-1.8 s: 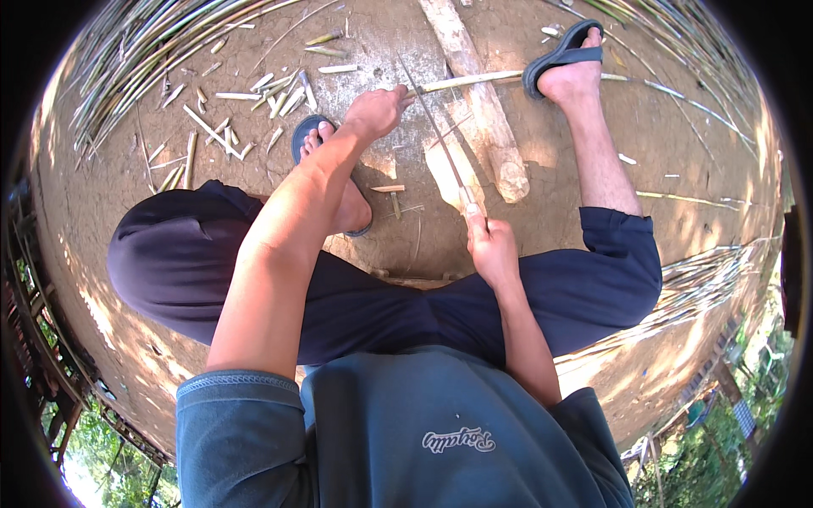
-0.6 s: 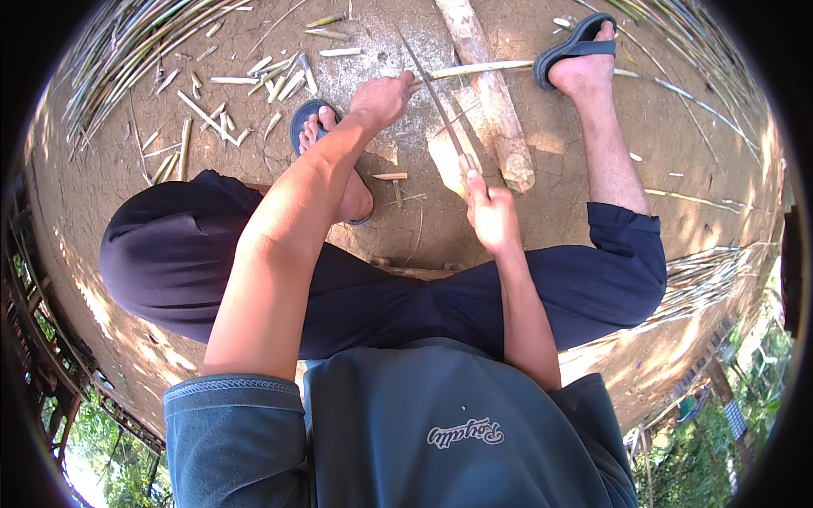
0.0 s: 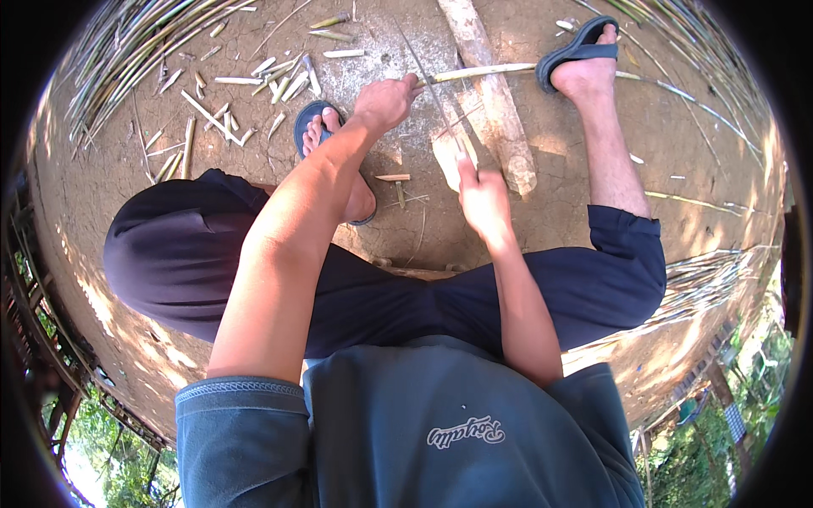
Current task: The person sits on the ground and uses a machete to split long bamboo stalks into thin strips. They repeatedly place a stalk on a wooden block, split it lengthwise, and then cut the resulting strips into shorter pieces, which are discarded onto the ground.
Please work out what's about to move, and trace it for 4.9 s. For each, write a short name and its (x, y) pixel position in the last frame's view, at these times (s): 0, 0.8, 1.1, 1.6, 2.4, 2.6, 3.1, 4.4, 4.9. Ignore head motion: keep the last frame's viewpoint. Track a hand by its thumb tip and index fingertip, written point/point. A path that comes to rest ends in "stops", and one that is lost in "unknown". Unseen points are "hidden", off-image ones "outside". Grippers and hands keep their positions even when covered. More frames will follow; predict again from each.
hand saw with wooden handle: (438, 104) (434, 92) (422, 120) (427, 120) (433, 126) stops
long pale bamboo stalk: (624, 75) (628, 75) (628, 75) (672, 87) (696, 348) (681, 374) hidden hidden hidden
short bamboo offcut: hidden (410, 97) (300, 68) hidden hidden hidden hidden hidden hidden
left hand: (409, 88)/(398, 88) (392, 100)/(382, 99) (335, 83)/(322, 73) (446, 49)/(438, 47) (612, 146)/(603, 142) (591, 167)/(584, 160) (516, 97)/(507, 86) outside (533, 90)/(553, 70)
right hand: (459, 158)/(466, 199) (444, 142)/(452, 175) (439, 186)/(447, 205) (469, 175)/(477, 172) (633, 371)/(626, 372) (624, 378)/(618, 376) (602, 345)/(597, 367) (647, 335)/(651, 341) (642, 101)/(616, 75)

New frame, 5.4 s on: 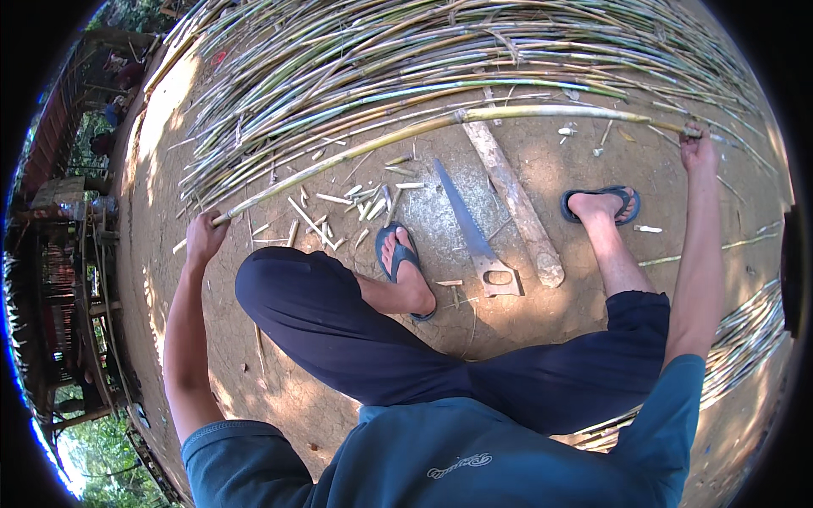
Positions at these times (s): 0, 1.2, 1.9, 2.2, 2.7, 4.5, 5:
hand saw with wooden handle: (475, 237) (473, 245) (474, 210) (486, 234) (452, 248) (427, 211) (430, 206)
long yellow-green bamboo stalk: (457, 117) (525, 109) (556, 106) (567, 108) (538, 115) (521, 95) (515, 100)
left hand: (227, 222)/(219, 226) (392, 148)/(379, 143) (406, 143)/(386, 137) (410, 152)/(394, 142) (406, 160)/(386, 161) (381, 129)/(375, 131) (391, 133)/(380, 135)
right hand: (689, 126)/(680, 120) (489, 307)/(492, 301) (480, 313)/(493, 310) (482, 319)/(499, 323) (461, 318)/(477, 330) (449, 292)/(453, 302) (452, 287)/(457, 298)

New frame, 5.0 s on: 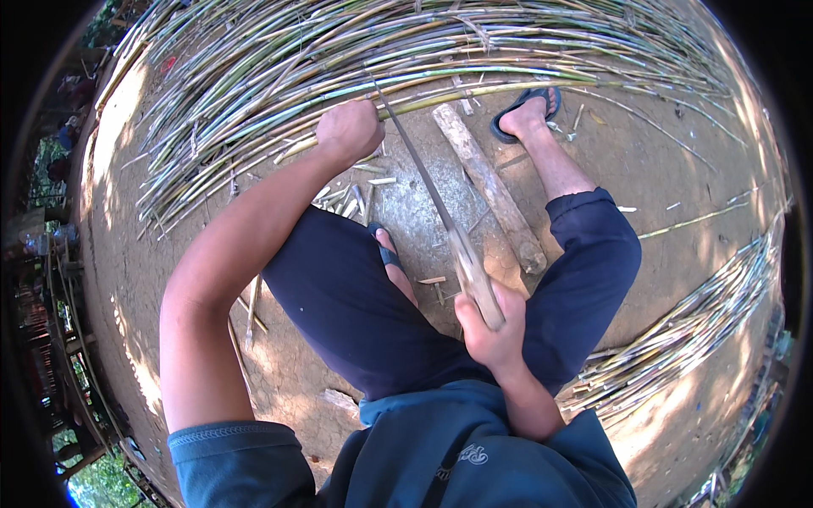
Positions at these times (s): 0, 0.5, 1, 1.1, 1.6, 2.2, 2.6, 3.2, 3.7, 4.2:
hand saw with wooden handle: (442, 213) (443, 203) (448, 180) (465, 232) (466, 232) (454, 179) (463, 213) (472, 206) (462, 181) (448, 142)
long yellow-green bamboo stalk: (514, 86) (518, 83) (534, 94) (527, 94) (530, 89) (546, 98) (531, 92) (535, 82) (541, 90) (541, 89)
left hand: (378, 122)/(365, 125) (373, 117)/(366, 118) (388, 124)/(379, 124) (386, 127)/(377, 127) (389, 120)/(379, 120) (403, 135)/(389, 132) (399, 128)/(380, 130) (407, 115)/(383, 117) (407, 120)/(383, 121) (401, 112)/(385, 113)
right hand: (464, 296)/(470, 306) (466, 285)/(468, 285) (465, 259)/(470, 270) (479, 306)/(481, 313) (479, 307)/(483, 317) (469, 260)/(472, 271) (483, 293)/(486, 300) (490, 278)/(490, 286) (476, 250)/(478, 264) (472, 225)/(476, 239)

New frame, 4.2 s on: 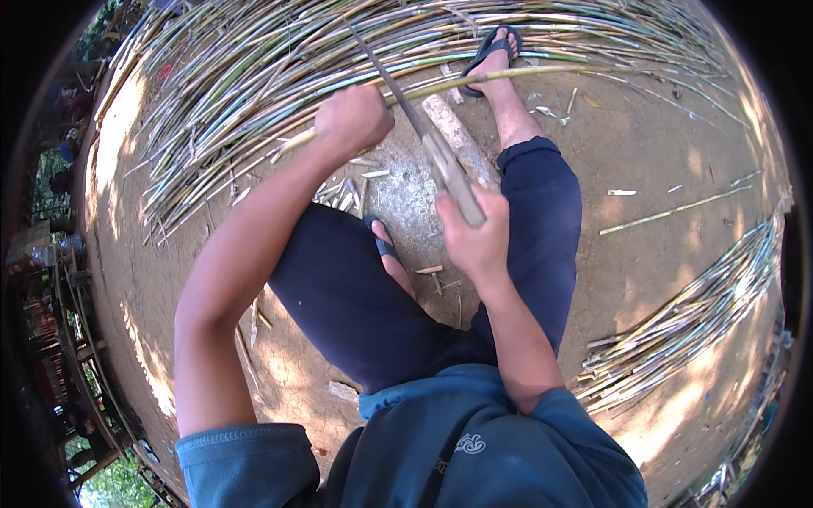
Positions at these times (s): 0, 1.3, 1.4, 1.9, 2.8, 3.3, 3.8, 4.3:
hand saw with wooden handle: (420, 131) (451, 233) (462, 233) (450, 255) (434, 250) (446, 210) (435, 220) (434, 231)
long yellow-green bamboo stalk: (518, 71) (539, 98) (546, 110) (532, 136) (500, 146) (496, 145) (512, 146) (527, 151)
left hand: (379, 106)/(365, 108) (393, 153)/(392, 146) (408, 155)/(405, 150) (407, 190)/(400, 186) (400, 198)/(390, 201) (405, 190)/(400, 189) (406, 198)/(396, 198) (419, 205)/(405, 211)
right hand: (449, 211)/(455, 224) (479, 284)/(483, 294) (487, 282)/(488, 291) (474, 301)/(471, 306) (456, 297)/(474, 321) (465, 254)/(480, 285) (456, 260)/(474, 283) (455, 269)/(474, 291)

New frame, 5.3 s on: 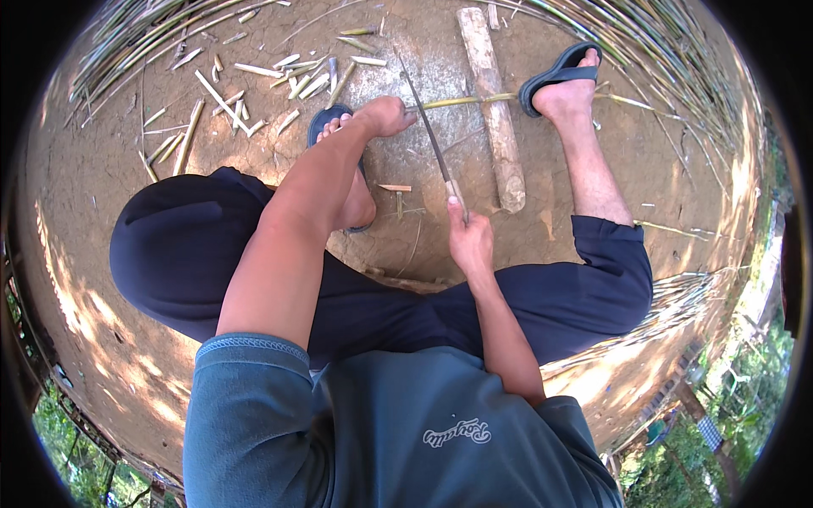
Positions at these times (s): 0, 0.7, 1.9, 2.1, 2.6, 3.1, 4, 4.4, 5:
hand saw with wooden handle: (434, 146) (439, 168) (436, 169) (434, 165) (427, 145) (423, 138) (433, 159) (434, 168) (449, 163)
long yellow-green bamboo stalk: (540, 95) (532, 95) (521, 95) (519, 95) (517, 95) (514, 96) (517, 94) (523, 91) (531, 94)
left hand: (415, 119)/(392, 119) (409, 119)/(389, 122) (410, 122)/(391, 124) (409, 120)/(388, 122) (409, 121)/(388, 124) (407, 121)/(388, 125) (403, 119)/(381, 122) (400, 115)/(379, 118) (385, 105)/(372, 102)
right hand: (451, 198)/(460, 229) (454, 219)/(463, 246) (452, 224)/(461, 250) (450, 218)/(459, 243) (445, 201)/(456, 228) (441, 187)/(450, 218) (451, 218)/(461, 245) (456, 224)/(468, 251) (476, 233)/(485, 264)

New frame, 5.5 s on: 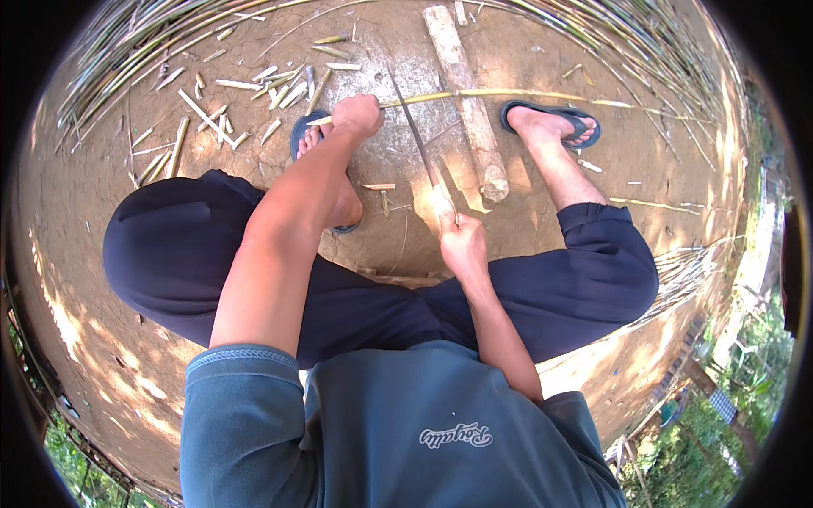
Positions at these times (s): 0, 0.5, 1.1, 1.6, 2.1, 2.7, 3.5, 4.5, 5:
hand saw with wooden handle: (420, 150) (421, 150) (419, 147) (422, 156) (415, 139) (411, 145) (454, 162) (457, 73) (465, 118)
long yellow-green bamboo stalk: (521, 93) (524, 94) (518, 91) (516, 95) (515, 99) (511, 92) (499, 69) (534, 31) (575, 63)
short bamboo offcut: hidden hidden hidden hidden hidden hidden hidden (312, 3) (390, 60)
left hand: (379, 112)/(366, 112) (397, 113)/(382, 110) (399, 114)/(376, 115) (400, 118)/(378, 121) (402, 125)/(382, 127) (394, 118)/(375, 121) (325, 82)/(320, 82) (319, 13)/(296, 9) (398, 68)/(381, 65)
right hand: (444, 207)/(447, 234) (441, 205)/(444, 231) (440, 208)/(446, 233) (439, 207)/(447, 237) (431, 189)/(440, 217) (425, 195)/(431, 220) (486, 250)/(484, 279) (449, 61)/(448, 72) (477, 148)/(470, 153)

